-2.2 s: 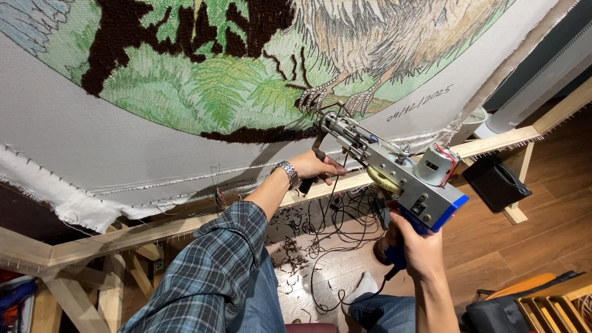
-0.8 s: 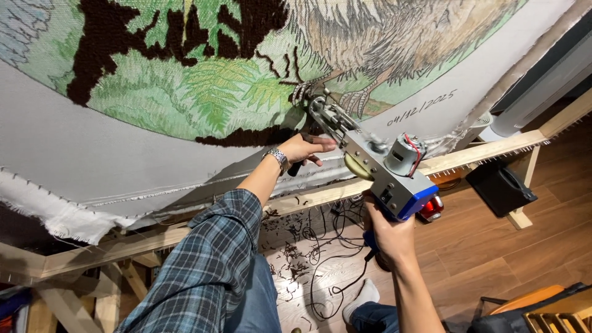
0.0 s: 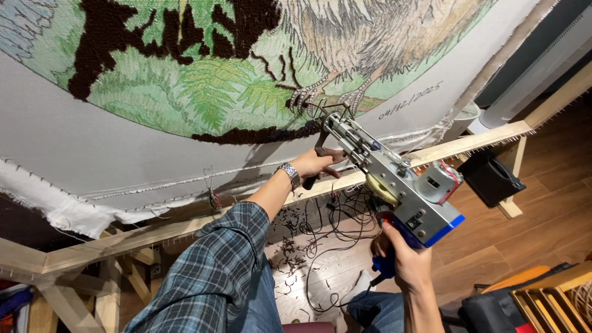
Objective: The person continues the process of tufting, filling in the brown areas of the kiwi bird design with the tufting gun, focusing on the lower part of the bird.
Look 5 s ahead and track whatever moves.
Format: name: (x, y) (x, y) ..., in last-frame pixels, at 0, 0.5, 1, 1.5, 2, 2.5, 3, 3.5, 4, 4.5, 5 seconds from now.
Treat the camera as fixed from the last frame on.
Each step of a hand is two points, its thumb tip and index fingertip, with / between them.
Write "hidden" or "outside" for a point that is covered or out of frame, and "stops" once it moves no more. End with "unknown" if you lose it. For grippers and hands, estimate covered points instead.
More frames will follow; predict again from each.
silver and blue tufting gun: (398, 183) (414, 191) (402, 185) (394, 181) (389, 176) (367, 162) (368, 159) (374, 159) (410, 190) (403, 207) (269, 210)
left hand: (337, 158)/(345, 154) (356, 176)/(355, 173) (339, 176)/(346, 175) (337, 184)/(335, 183) (336, 183)/(332, 183) (331, 156)/(329, 149) (328, 150)/(326, 144) (330, 148)/(328, 141) (356, 172)/(362, 174) (328, 198)/(337, 191) (214, 232)/(221, 253)
right hand: (383, 224)/(390, 239) (404, 237)/(408, 236) (393, 231)/(399, 235) (385, 223)/(385, 225) (381, 219)/(384, 223) (361, 203)/(361, 203) (362, 204)/(362, 202) (368, 198)/(370, 206) (406, 237)/(412, 238) (413, 257)/(412, 247) (356, 160)/(340, 157)

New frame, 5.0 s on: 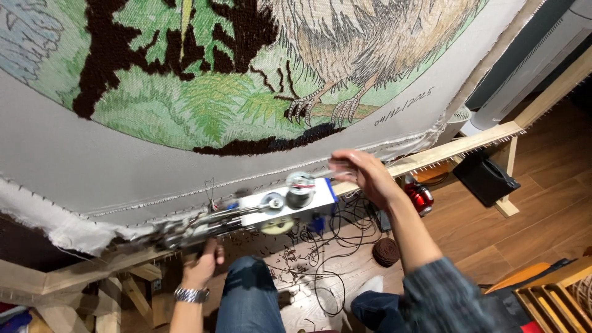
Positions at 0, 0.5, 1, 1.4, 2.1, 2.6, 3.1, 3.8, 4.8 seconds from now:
silver and blue tufting gun: (266, 213) (225, 239) (257, 232) (314, 230) (414, 227) (447, 232) (445, 235) (449, 233) (420, 201)
left hand: (213, 237)/(222, 257) (167, 268)/(178, 285) (207, 274)/(210, 285) (267, 258)/(264, 268) (346, 236)/(333, 243) (368, 246)/(374, 241) (363, 248)/(367, 238) (370, 229)/(368, 233) (354, 189)/(327, 194)
right hand: (347, 158)/(332, 156) (314, 140)/(312, 144) (296, 263)/(282, 233) (340, 262)/(344, 264) (427, 263)/(428, 262) (461, 278)/(447, 272) (459, 279)/(445, 274) (455, 283)/(458, 285) (418, 243)/(424, 240)

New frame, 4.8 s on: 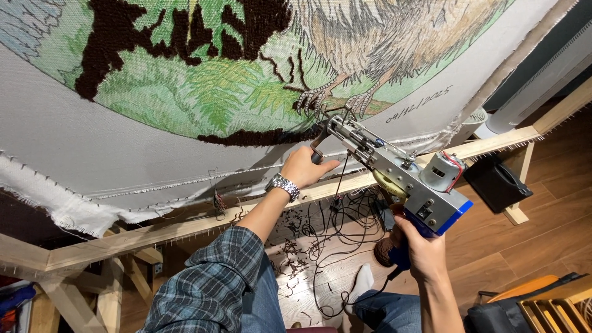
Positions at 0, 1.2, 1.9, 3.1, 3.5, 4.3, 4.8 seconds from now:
silver and blue tufting gun: (403, 177) (375, 154) (413, 181) (443, 192) (437, 190) (409, 176) (392, 160)
left hand: (340, 164)/(313, 167) (315, 133)/(300, 146) (355, 159)/(361, 159) (370, 181)/(373, 183) (364, 186)/(364, 191) (352, 168)/(354, 163) (344, 148)/(342, 143)
right hand: (397, 218)/(404, 216) (374, 188)/(375, 193) (406, 221)/(414, 224) (438, 239)/(449, 251) (432, 237)/(441, 245) (404, 217)/(412, 218) (388, 202)/(390, 211)

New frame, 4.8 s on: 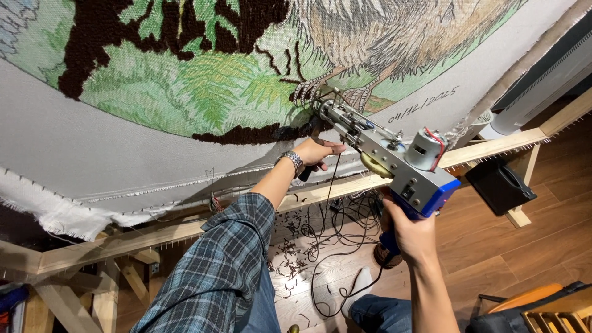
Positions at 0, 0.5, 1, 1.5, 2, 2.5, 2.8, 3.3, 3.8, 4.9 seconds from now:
silver and blue tufting gun: (390, 159) (390, 158) (406, 169) (441, 185) (438, 186) (431, 181) (417, 176) (410, 169) (392, 158) (443, 187)
left hand: (342, 147)/(341, 142) (346, 141)/(341, 137) (354, 152)/(343, 142) (368, 167)/(377, 156) (375, 176)/(375, 176) (366, 180)/(366, 179) (362, 174)/(357, 172) (359, 166)/(356, 163) (352, 149)/(348, 144) (385, 164)/(362, 165)
right hand: (385, 202)/(387, 212) (388, 199)/(393, 198) (403, 213)/(406, 223) (434, 234)/(440, 233) (433, 235)/(438, 233) (424, 232)/(434, 231) (412, 223)/(418, 217) (403, 216)/(408, 225) (385, 203)/(393, 198) (433, 240)/(442, 234)

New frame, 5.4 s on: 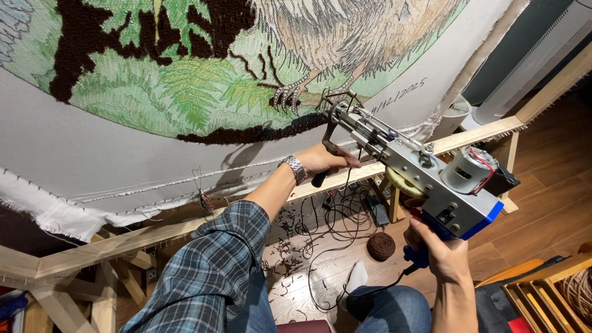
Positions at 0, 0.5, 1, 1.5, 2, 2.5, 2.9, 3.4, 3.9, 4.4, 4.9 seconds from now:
silver and blue tufting gun: (420, 172) (408, 171) (395, 167) (388, 163) (366, 150) (367, 152) (387, 162) (411, 174) (401, 178) (414, 178) (403, 180)
left hand: (354, 163)/(360, 165) (349, 171)/(350, 171) (345, 173)/(339, 172) (336, 171)/(336, 168) (333, 145)/(329, 140) (332, 143)/(331, 136) (335, 159)/(342, 152) (353, 169)/(355, 170) (341, 171)/(343, 176) (300, 104)/(305, 111) (313, 175)/(315, 151)
right hand: (413, 222)/(418, 215) (403, 217)/(405, 209) (392, 212)/(400, 214) (385, 207)/(387, 209) (362, 186)/(367, 192) (365, 189)/(366, 196) (382, 202)/(387, 216) (404, 218)/(408, 225) (396, 220)/(405, 216) (410, 220)/(418, 218) (400, 221)/(408, 219)

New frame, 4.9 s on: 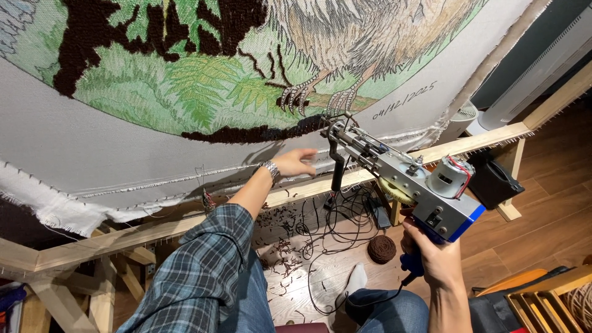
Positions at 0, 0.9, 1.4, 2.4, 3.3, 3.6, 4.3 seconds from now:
silver and blue tufting gun: (409, 183) (396, 172) (389, 166) (368, 154) (414, 183) (410, 181) (394, 172)
left hand: (317, 175)/(319, 151) (342, 163)/(338, 163) (337, 162)/(335, 158) (326, 143)/(321, 137) (356, 170)/(357, 174) (341, 179)/(346, 182) (346, 177)/(336, 167)
right hand: (405, 225)/(413, 223) (389, 212)/(398, 209) (380, 207)/(385, 212) (361, 190)/(361, 193) (407, 227)/(415, 228) (403, 224)/(411, 226) (387, 213)/(396, 212)

